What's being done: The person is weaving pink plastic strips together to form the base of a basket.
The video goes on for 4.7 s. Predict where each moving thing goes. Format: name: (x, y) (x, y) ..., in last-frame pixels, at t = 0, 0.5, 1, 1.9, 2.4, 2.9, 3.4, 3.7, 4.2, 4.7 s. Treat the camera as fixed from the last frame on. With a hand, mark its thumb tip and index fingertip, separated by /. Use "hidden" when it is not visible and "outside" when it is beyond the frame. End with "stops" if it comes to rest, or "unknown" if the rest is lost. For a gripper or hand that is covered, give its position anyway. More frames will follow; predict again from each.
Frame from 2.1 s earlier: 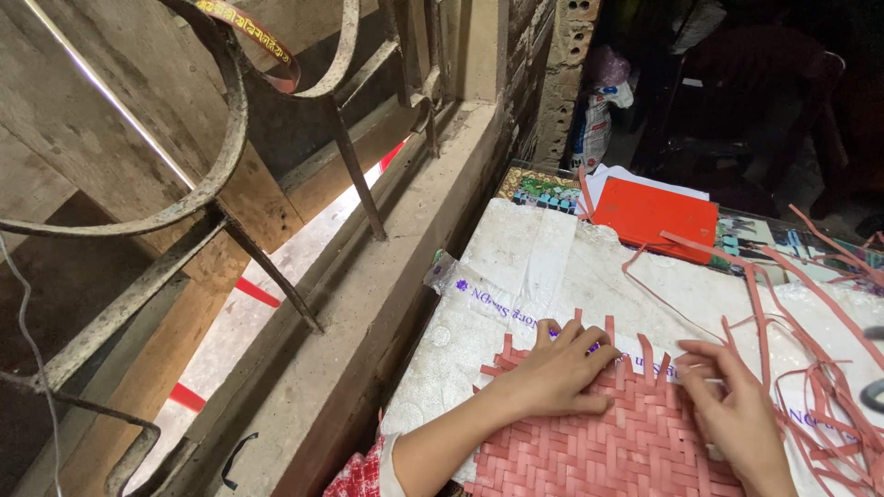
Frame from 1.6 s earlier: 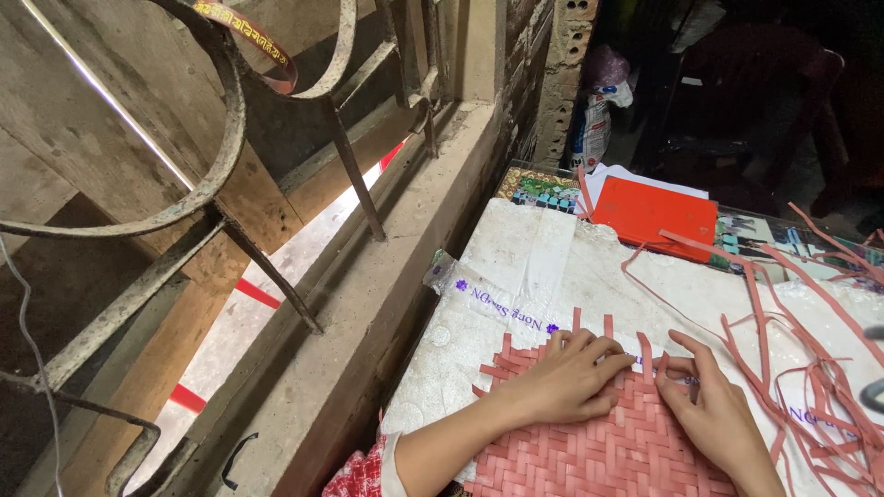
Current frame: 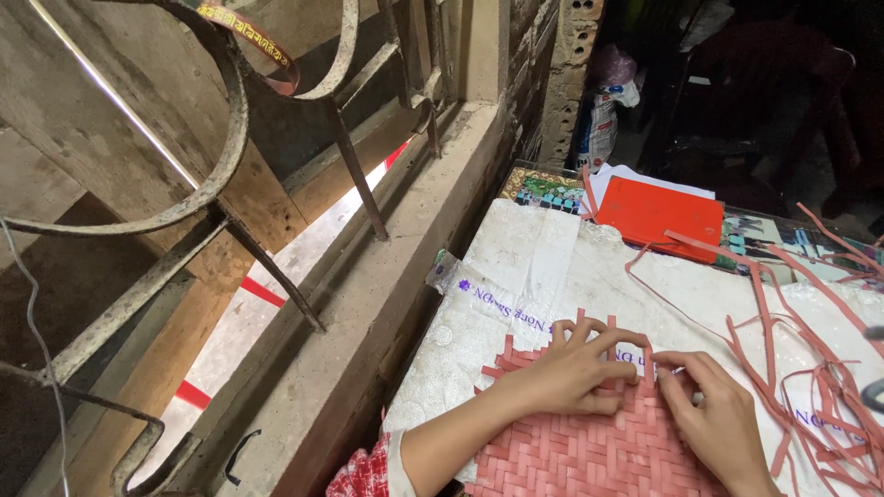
left hand: (618, 404)/(627, 383) (614, 387)/(628, 374) (620, 377)/(636, 361) (637, 366)/(631, 378) (644, 382)/(630, 381) (645, 376)/(623, 375) (643, 381)/(633, 376) (641, 382)/(634, 377) (643, 363)/(618, 374) (645, 370)/(630, 371)
right hand: (664, 373)/(652, 363) (650, 384)/(639, 374) (650, 378)/(638, 364) (661, 387)/(642, 383) (658, 385)/(649, 381) (655, 387)/(644, 382) (654, 386)/(645, 381) (654, 386)/(645, 382) (655, 387)/(647, 383) (655, 388)/(641, 378)

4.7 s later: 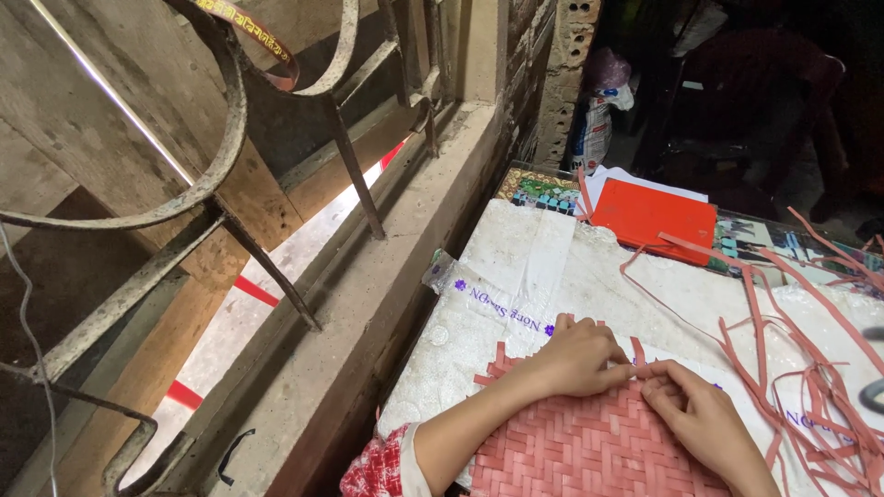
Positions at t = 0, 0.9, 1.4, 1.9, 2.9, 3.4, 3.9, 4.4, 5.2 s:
left hand: (638, 370)/(624, 370) (584, 326)/(598, 320) (565, 317)/(572, 315) (549, 323)/(530, 338) (567, 336)/(554, 349) (580, 357)/(555, 372) (564, 376)/(534, 385) (555, 369)/(556, 371) (557, 363)/(550, 368)
right hand: (647, 387)/(634, 378) (638, 386)/(627, 369) (640, 389)/(628, 373) (640, 388)/(629, 375) (639, 390)/(629, 376) (617, 417)/(627, 377) (615, 417)/(625, 373) (616, 415)/(625, 374) (620, 422)/(624, 384)

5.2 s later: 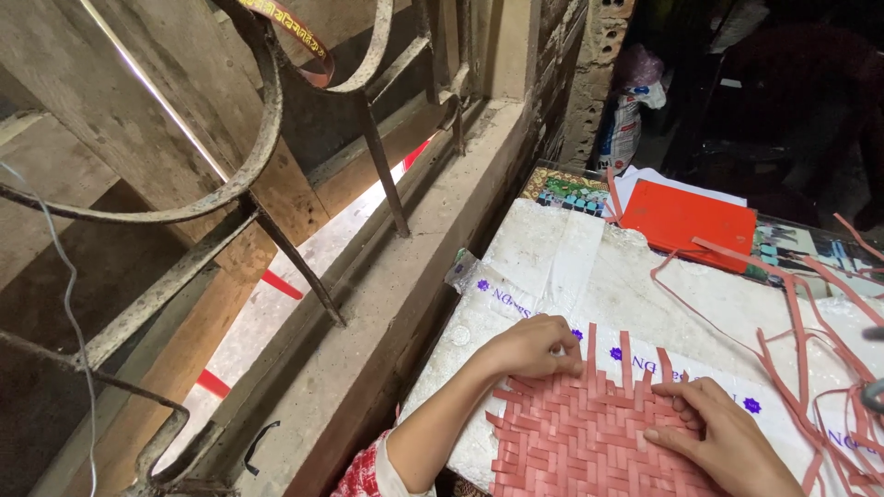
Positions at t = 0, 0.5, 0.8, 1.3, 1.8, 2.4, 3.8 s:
left hand: (583, 370)/(576, 374) (579, 386)/(576, 381) (579, 368)/(582, 366) (580, 376)/(586, 373) (580, 393)/(585, 381) (571, 377)/(578, 381) (569, 379)/(589, 380)
right hand: (648, 433)/(652, 394) (645, 431)/(657, 400) (651, 423)/(667, 395) (648, 418)/(657, 399) (648, 419)/(656, 404) (650, 421)/(663, 405) (657, 418)/(668, 406)

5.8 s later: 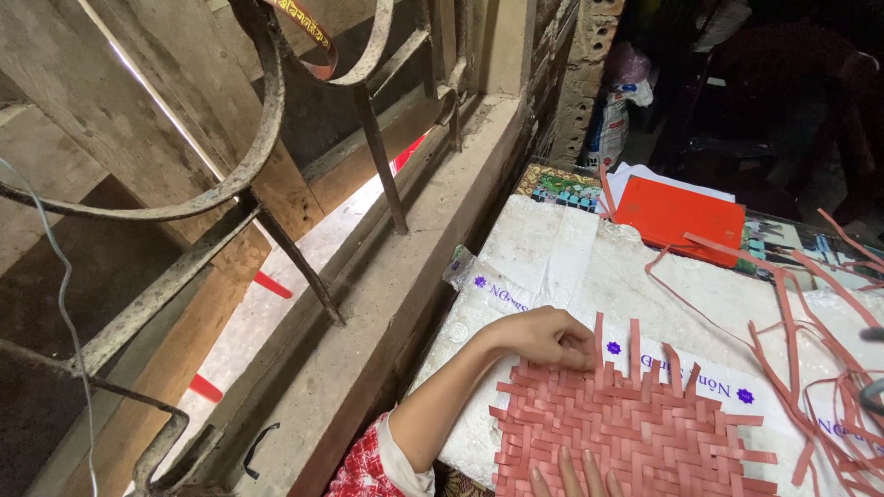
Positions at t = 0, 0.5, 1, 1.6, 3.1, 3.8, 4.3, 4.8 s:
pink woven basket base: (622, 445) (620, 446) (620, 445) (619, 446) (625, 462) (624, 461) (627, 465) (656, 491)
left hand: (584, 368)/(594, 368) (571, 369)/(599, 362) (596, 340)/(594, 344) (593, 349)/(590, 315) (596, 358)/(612, 316) (599, 360)/(611, 358) (590, 371)/(613, 354) (610, 387)/(638, 371)

